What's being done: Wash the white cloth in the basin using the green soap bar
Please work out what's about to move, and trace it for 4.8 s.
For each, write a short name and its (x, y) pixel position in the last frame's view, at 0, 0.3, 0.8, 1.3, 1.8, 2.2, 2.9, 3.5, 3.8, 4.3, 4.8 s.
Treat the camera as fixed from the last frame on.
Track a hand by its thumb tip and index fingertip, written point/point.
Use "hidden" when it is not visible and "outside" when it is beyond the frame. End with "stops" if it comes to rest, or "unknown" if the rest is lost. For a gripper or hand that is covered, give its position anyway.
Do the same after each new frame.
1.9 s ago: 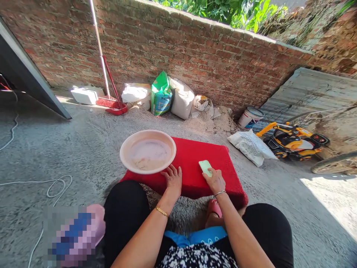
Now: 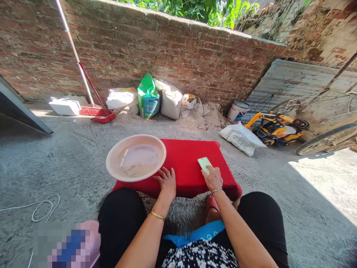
light green scrub brush: (206, 166) (206, 166) (219, 168) (217, 169) (205, 169) (214, 169) (214, 169) (223, 170) (200, 171) (210, 170) (231, 171)
right hand: (203, 171)/(206, 167) (204, 172)/(207, 168) (214, 172)/(219, 170) (214, 173)/(217, 170) (204, 175)/(207, 171) (211, 174)/(215, 171) (211, 175)/(215, 171) (219, 174)/(222, 172) (200, 178)/(202, 173) (208, 176)/(211, 173) (225, 174)/(229, 173)

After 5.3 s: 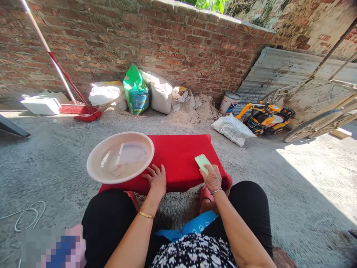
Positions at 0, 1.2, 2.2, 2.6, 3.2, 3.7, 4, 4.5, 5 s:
light green scrub brush: (204, 164) (180, 156) (188, 155) (187, 155) (183, 156) (186, 156) stops
right hand: (201, 169)/(204, 166) (179, 161)/(181, 158) (184, 160)/(189, 155) (182, 161)/(186, 155) (182, 162)/(185, 156) (184, 161)/(188, 156) stops

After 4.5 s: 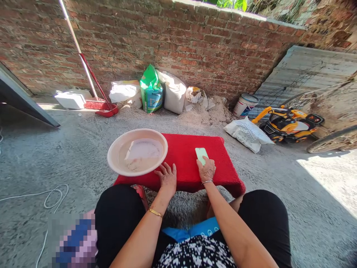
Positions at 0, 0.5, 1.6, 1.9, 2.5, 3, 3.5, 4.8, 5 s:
light green scrub brush: (202, 156) (200, 156) (199, 155) (206, 155) (206, 156) (205, 156) (203, 156) (203, 155) (189, 158)
right hand: (198, 161)/(202, 157) (197, 160)/(202, 157) (196, 161)/(200, 157) (201, 160)/(206, 157) (201, 159)/(206, 157) (201, 159)/(205, 157) (199, 160)/(203, 157) (199, 159)/(203, 157) (190, 165)/(192, 159)

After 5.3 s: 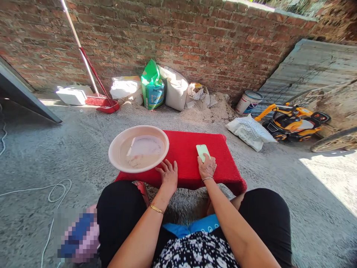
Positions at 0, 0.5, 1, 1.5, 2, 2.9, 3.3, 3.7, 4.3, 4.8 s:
light green scrub brush: (203, 153) (197, 153) (199, 154) (201, 154) (202, 154) (203, 154) (194, 155) (196, 153) (201, 154) (193, 155)
right hand: (199, 157)/(204, 154) (195, 159)/(197, 155) (193, 159)/(197, 155) (196, 157)/(202, 153) (197, 158)/(200, 153) (198, 158)/(202, 154) (194, 160)/(196, 154) (195, 159)/(198, 154) (198, 158)/(203, 156) (191, 160)/(194, 156)

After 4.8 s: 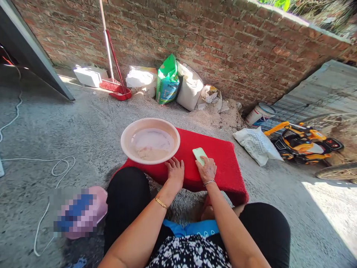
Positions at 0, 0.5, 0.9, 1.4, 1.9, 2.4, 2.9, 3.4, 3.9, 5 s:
light green scrub brush: (200, 156) (205, 164) (235, 174) (232, 173) (187, 162) (189, 157) (227, 165) (195, 156) (221, 176) (244, 191)
left hand: (180, 169)/(181, 161) (179, 168)/(181, 160) (179, 168)/(181, 160) (181, 170)/(183, 163) (188, 206)/(188, 204) (183, 206)/(185, 199) (185, 203)/(187, 199) (184, 201)/(186, 197) (185, 199)/(187, 196) (188, 200)/(189, 199)
right hand: (198, 161)/(201, 158) (204, 169)/(207, 166) (228, 174)/(232, 174) (226, 174)/(229, 174) (186, 169)/(188, 165) (186, 164)/(189, 160) (221, 166)/(227, 167) (194, 163)/(197, 159) (217, 181)/(221, 177) (238, 194)/(243, 191)

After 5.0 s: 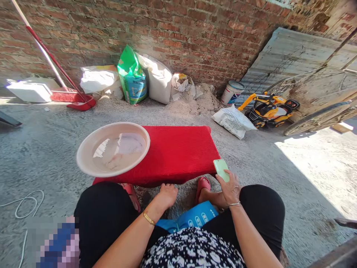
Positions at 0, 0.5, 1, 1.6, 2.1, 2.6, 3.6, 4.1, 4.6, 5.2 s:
light green scrub brush: (221, 170) (202, 173) (222, 171) (217, 173) (220, 182) hidden (218, 161) (189, 158) (207, 163) (181, 171)
left hand: (173, 195)/(175, 193) (173, 196)/(175, 193) (173, 197)/(176, 193) (173, 198)/(176, 193) (173, 197)/(175, 193) (173, 198)/(176, 194) (173, 198)/(176, 194) (172, 196)/(176, 193) (188, 199)/(190, 187) (187, 176)/(187, 179)
right hand: (216, 174)/(222, 170) (201, 180)/(207, 172) (215, 176)/(226, 173) (208, 176)/(219, 173) (209, 180)/(214, 181) unknown

